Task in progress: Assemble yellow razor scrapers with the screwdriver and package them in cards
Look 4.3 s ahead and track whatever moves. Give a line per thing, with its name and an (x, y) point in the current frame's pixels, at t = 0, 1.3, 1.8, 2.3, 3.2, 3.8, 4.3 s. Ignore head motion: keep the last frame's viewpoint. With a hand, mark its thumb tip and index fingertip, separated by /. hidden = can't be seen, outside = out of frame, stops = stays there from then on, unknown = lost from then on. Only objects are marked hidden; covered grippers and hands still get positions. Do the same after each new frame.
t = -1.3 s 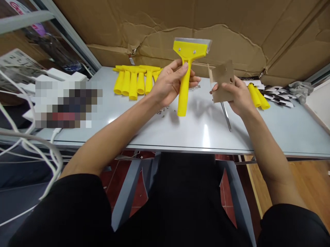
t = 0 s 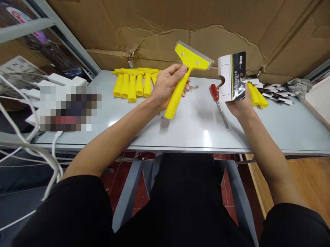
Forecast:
assembled yellow razor scraper: (185, 75) (173, 67) (178, 73) (151, 50) (173, 55) (193, 80) (214, 82)
black and white packaging card: (232, 77) (226, 81) (232, 76) (198, 104) (192, 97) (193, 84) (208, 54)
left hand: (188, 62)/(187, 70) (176, 49)/(170, 61) (182, 57)/(177, 68) (140, 31)/(153, 41) (183, 58)/(171, 53) (200, 72)/(194, 76) (199, 79)/(194, 65)
right hand: (236, 70)/(221, 79) (226, 77)/(217, 77) (248, 65)/(224, 80) (207, 112)/(211, 109) (204, 101)/(198, 95) (212, 92)/(207, 74) (213, 88)/(209, 73)

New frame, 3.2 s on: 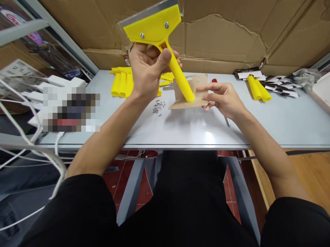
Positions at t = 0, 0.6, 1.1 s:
assembled yellow razor scraper: (165, 48) (189, 75) (211, 75)
black and white packaging card: (190, 93) (189, 79) (203, 46)
left hand: (175, 50)/(164, 47) (195, 65)/(190, 71) (193, 73)/(189, 59)
right hand: (201, 97)/(195, 91) (209, 87)/(204, 68) (209, 82)/(206, 67)

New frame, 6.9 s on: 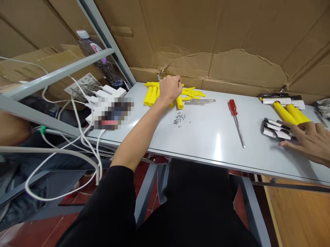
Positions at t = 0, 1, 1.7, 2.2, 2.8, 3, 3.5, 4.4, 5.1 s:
stack of folded packaging cards: (281, 130) (289, 132) stops
yellow scraper handle: (178, 98) (179, 99) (186, 87) (193, 74) (215, 98) (214, 101) (212, 117) (211, 120) (191, 100)
steel razor blade: hidden hidden (197, 102) (223, 94) (249, 90) (247, 91) (239, 94) (225, 101) (202, 79)
left hand: (179, 83)/(180, 84) (181, 95)/(180, 90) unknown
right hand: (284, 146)/(289, 122) (193, 124)/(192, 125) (203, 103)/(203, 103) (225, 97)/(225, 99) (259, 92)/(255, 94) (259, 91)/(251, 88) (245, 102)/(247, 104) (232, 110)/(230, 111) (223, 111)/(219, 115)

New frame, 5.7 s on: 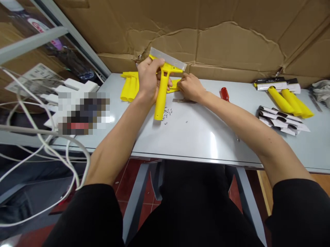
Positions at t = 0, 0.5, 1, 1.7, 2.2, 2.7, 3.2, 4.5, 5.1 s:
yellow scraper handle: (163, 86) (174, 99) (192, 119) (193, 119) (194, 119) (192, 116) stops
steel razor blade: (168, 59) (183, 70) (201, 92) (203, 90) (210, 90) (209, 88) (209, 88) (209, 89) (211, 91)
yellow blade clamp plate: (176, 85) (220, 81) (216, 95) (209, 93) (206, 94) stops
left hand: (163, 51)/(160, 66) (181, 63)/(179, 74) (208, 94)/(200, 95) (212, 100)/(201, 94) (214, 100)/(204, 96) (214, 97)/(209, 86) (212, 96)/(198, 77) (213, 89)/(209, 90) (210, 91)/(212, 86)
right hand: (180, 89)/(181, 91) (221, 83)/(221, 82) (223, 95)/(221, 100) (218, 98)/(220, 99) (214, 104)/(214, 94) (215, 103)/(209, 96) (220, 101)/(210, 95) (221, 100)/(213, 96) (221, 109)/(217, 104)

